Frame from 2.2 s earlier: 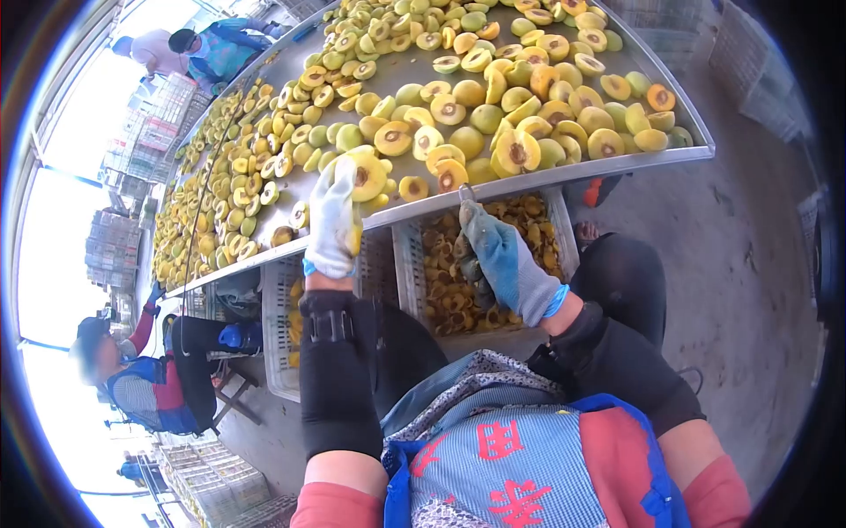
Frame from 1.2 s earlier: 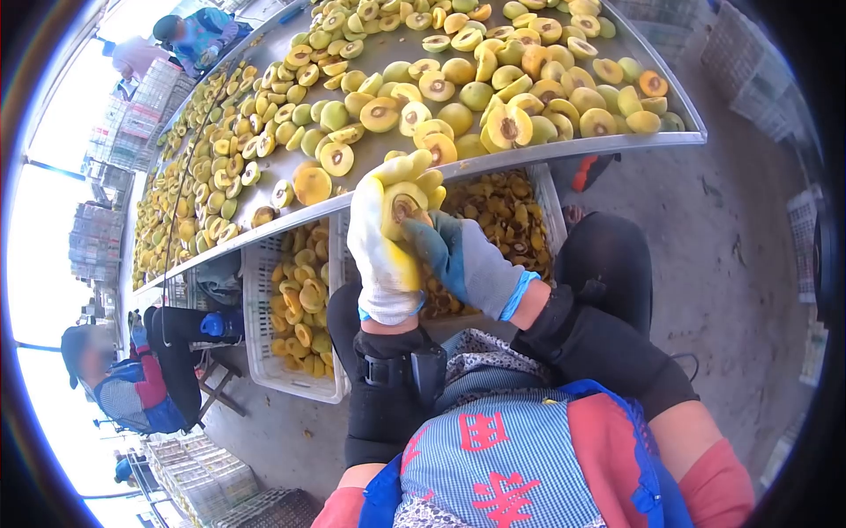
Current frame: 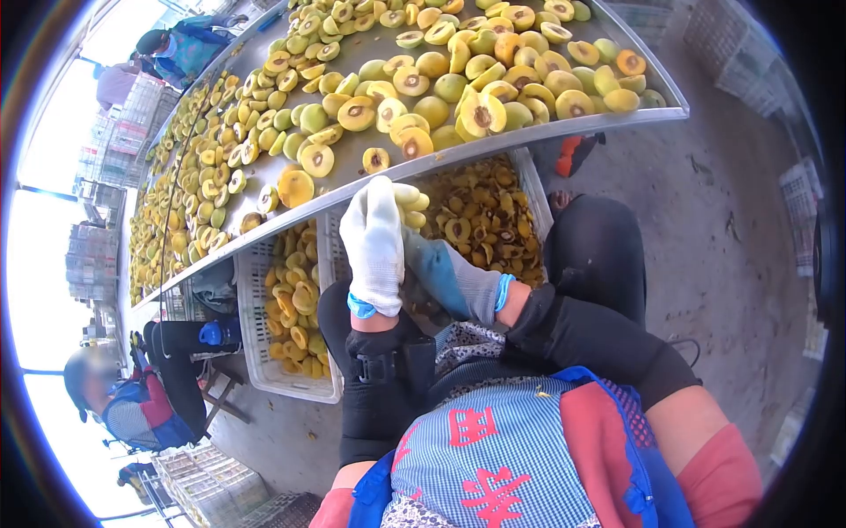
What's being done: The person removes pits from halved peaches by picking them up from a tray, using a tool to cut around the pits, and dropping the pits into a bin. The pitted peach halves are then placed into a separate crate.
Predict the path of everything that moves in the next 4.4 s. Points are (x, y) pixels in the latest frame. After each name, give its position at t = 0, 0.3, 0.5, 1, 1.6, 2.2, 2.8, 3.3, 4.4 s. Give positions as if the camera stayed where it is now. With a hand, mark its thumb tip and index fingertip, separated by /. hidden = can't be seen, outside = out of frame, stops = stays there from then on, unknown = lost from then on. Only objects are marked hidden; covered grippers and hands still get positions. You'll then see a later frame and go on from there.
metal loop pitting tool: hidden hidden hidden hidden hidden hidden (449, 168) (429, 160) (394, 203)
yellow peach half: (400, 211) (399, 221) (402, 216) (397, 210) (403, 220) (392, 236) hidden hidden hidden
yellow peach half: (357, 114) (357, 114) (357, 114) (357, 114) (357, 114) (357, 114) (357, 114) (346, 94) (382, 190)
left hand: (380, 180)/(412, 196) (376, 172)/(416, 195) (378, 175)/(416, 194) (358, 182)/(403, 173) (377, 178)/(423, 201) (358, 195)/(410, 211) (348, 118)/(318, 100) (378, 106)/(358, 93) (352, 174)/(366, 150)
right hand: (390, 251)/(383, 261) (397, 239)/(415, 257) (393, 257)/(388, 251) (401, 218)/(393, 259) (401, 235)/(393, 277) (401, 249)/(405, 269) (452, 191)/(441, 199) (429, 181)/(420, 202) (389, 212)/(393, 218)

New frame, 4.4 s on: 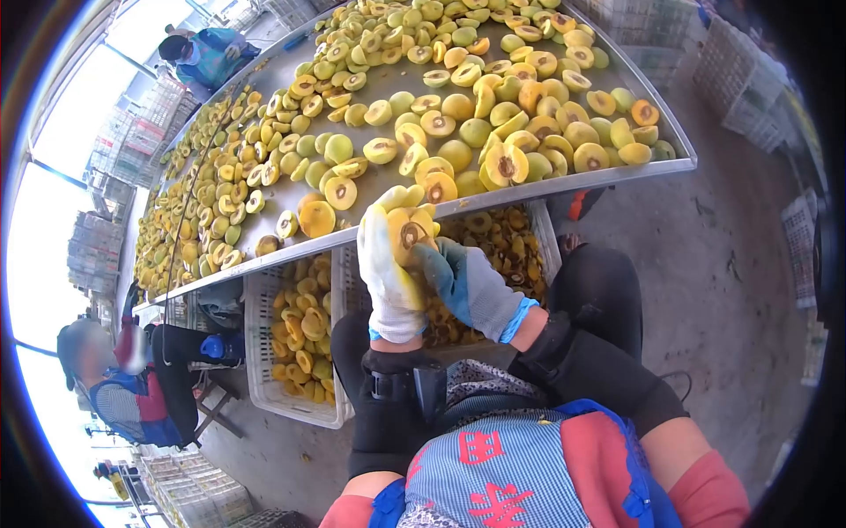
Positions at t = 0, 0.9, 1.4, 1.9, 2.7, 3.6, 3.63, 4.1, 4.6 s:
metal loop pitting tool: (420, 247) hidden hidden hidden hidden (433, 230) (435, 229) (443, 221) (450, 214)
yellow peach half: (411, 234) (419, 244) (420, 242) (425, 240) (420, 283) hidden hidden hidden hidden
yellow peach half: (411, 135) (411, 135) (411, 135) (411, 135) (411, 135) (411, 135) (411, 135) (390, 144) (365, 156)
left hand: (386, 218)/(398, 194) (381, 219)/(412, 210) (394, 217)/(420, 214) (401, 224)/(420, 226) (407, 255)/(437, 277) (342, 172)/(335, 163) (363, 162)/(355, 159) (422, 158)/(403, 146) (396, 163)/(383, 145)
right hand: (417, 257)/(417, 260) (420, 267)/(412, 281) (419, 279)/(404, 279) (428, 300)/(414, 280) (464, 287)/(438, 300) (436, 236)/(429, 279) (439, 234)/(430, 274) (430, 259)/(416, 260) (471, 242)/(448, 228)

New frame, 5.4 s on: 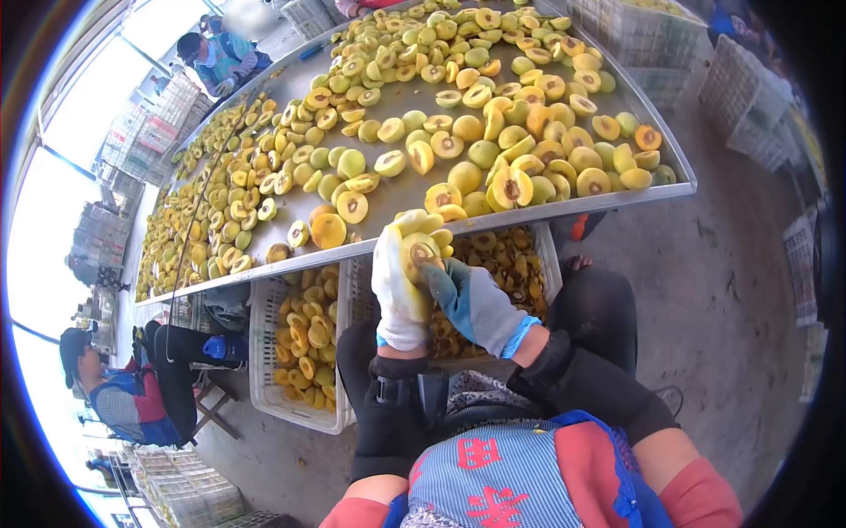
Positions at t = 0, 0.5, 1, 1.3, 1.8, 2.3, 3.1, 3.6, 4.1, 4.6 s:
metal loop pitting tool: (427, 264) (421, 284) (422, 292) (424, 293) (431, 285) (444, 246) (429, 274) (426, 286) (428, 287) (426, 306)
yellow peach half: (420, 252) (417, 274) (422, 272) (420, 273) hidden hidden hidden hidden hidden hidden
yellow peach half: (352, 206) (352, 206) (352, 206) (352, 206) (352, 206) (361, 193) (420, 263) (420, 274) (420, 278) (424, 291)
left hand: (392, 231)/(415, 218) (379, 232)/(425, 233) (400, 235)/(434, 243) (394, 233)/(429, 243) (280, 261)/(268, 260) (368, 199)/(353, 175) (398, 232)/(417, 222) (391, 233)/(420, 230) (385, 244)/(421, 241) (416, 245)/(448, 265)
right hand: (426, 271)/(430, 280) (427, 290)/(416, 314) (434, 288)/(432, 338) (432, 283)/(443, 335) (441, 278)/(439, 325) (442, 261)/(430, 272) (426, 281)/(420, 293) (425, 296)/(424, 304) (426, 300)/(421, 306) (436, 298)/(441, 350)

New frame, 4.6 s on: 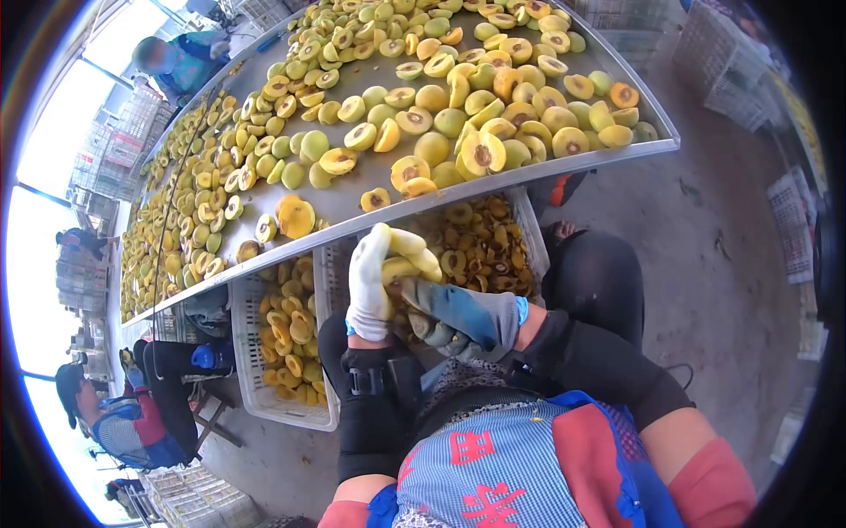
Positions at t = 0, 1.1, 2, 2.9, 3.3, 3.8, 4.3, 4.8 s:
metal loop pitting tool: (400, 289) (415, 240) (400, 231) (399, 262) (398, 277) (413, 233) (412, 210) (414, 239)
yellow peach half: (338, 161) (338, 161) (380, 228) (396, 243) (369, 244) hidden hidden hidden
greenish-yellow peach half: (321, 176) (321, 176) (321, 176) (321, 176) (321, 176) (321, 176) (372, 176) (420, 209)
left hand: (382, 224)/(420, 242) (333, 149)/(310, 140) (375, 212)/(371, 191) (362, 222)/(389, 212) (329, 222)/(356, 216) (316, 170)/(294, 163) (357, 167)/(374, 154) (367, 198)/(410, 185)
right hand: (410, 280)/(422, 335) (420, 249)/(410, 281) (402, 244)/(399, 254) (399, 266)/(394, 286) (410, 255)/(425, 307) (420, 236)/(419, 291) (413, 226)/(404, 235) (412, 250)/(401, 272)

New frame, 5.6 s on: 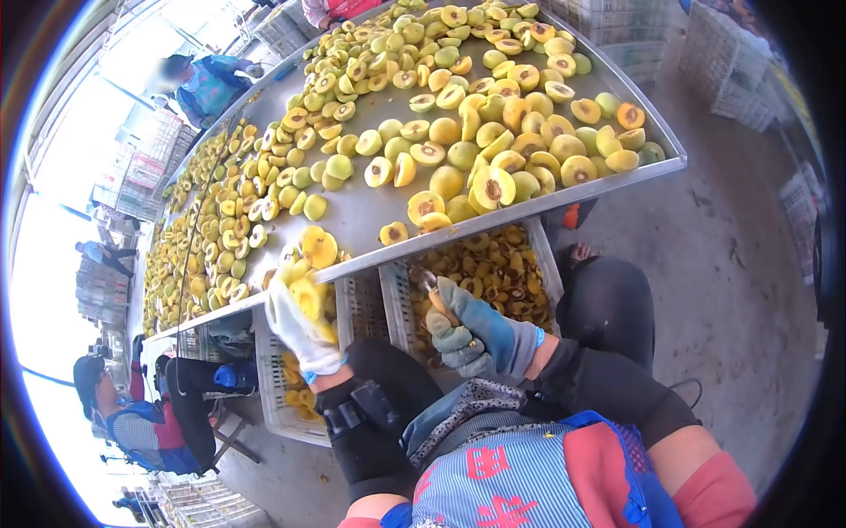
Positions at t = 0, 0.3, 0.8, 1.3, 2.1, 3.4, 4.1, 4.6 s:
metal loop pitting tool: (435, 294) (443, 260) (448, 243) (434, 265) hidden (436, 289) (429, 303) (432, 301)
yellow peach half: (426, 207) (426, 207) (404, 204) (425, 256) (425, 272) (434, 276) (428, 290) (432, 284)
left hand: (294, 275)/(285, 266) (385, 201)/(363, 186) (393, 195)/(392, 175) (392, 228)/(420, 216) (398, 244)/(429, 249) (413, 250)/(439, 246) (388, 253)/(449, 267) (406, 257)/(437, 253)
right hand: (444, 278)/(445, 329) (452, 257)/(438, 309) (449, 262)/(432, 269) (435, 271)/(425, 283) (428, 291)/(411, 312) (437, 290)/(421, 310) (436, 309)/(447, 310) (441, 291)/(445, 347)

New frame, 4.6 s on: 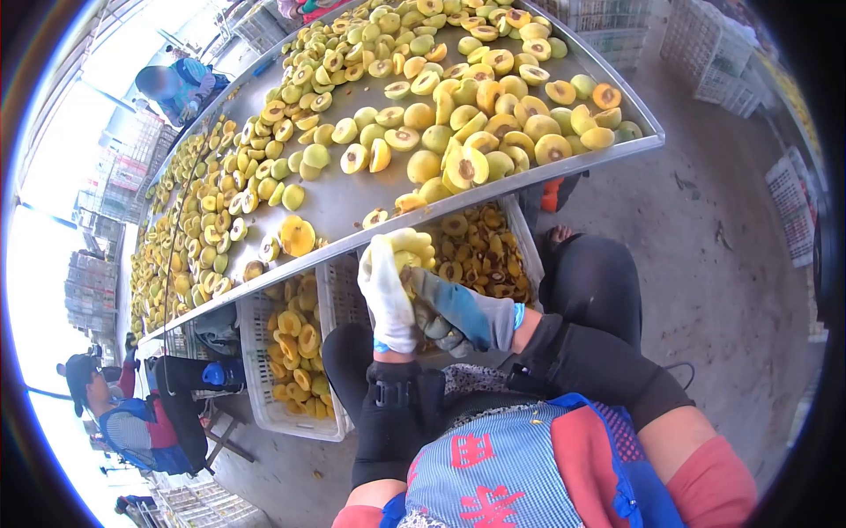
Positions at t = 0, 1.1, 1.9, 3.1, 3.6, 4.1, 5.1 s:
metal loop pitting tool: (407, 281) (403, 292) (441, 222) (407, 264) (402, 270) (399, 288) (424, 223)
yellow peach half: (406, 264) (318, 285) hidden hidden hidden hidden hidden
yellow peach half: (424, 166) (424, 166) (409, 164) (407, 248) (408, 254) (386, 264) hidden
left hand: (379, 237)/(411, 233) (280, 263)/(297, 259) (420, 162)/(405, 143) (369, 220)/(398, 214) (378, 221)/(415, 234) (349, 229)/(374, 238) (380, 163)/(370, 151)
right hand: (415, 270)/(423, 328) (407, 287)/(419, 335) (444, 235)/(426, 247) (404, 272)/(395, 288) (405, 282)/(394, 301) (407, 269)/(413, 318) (425, 240)/(413, 248)

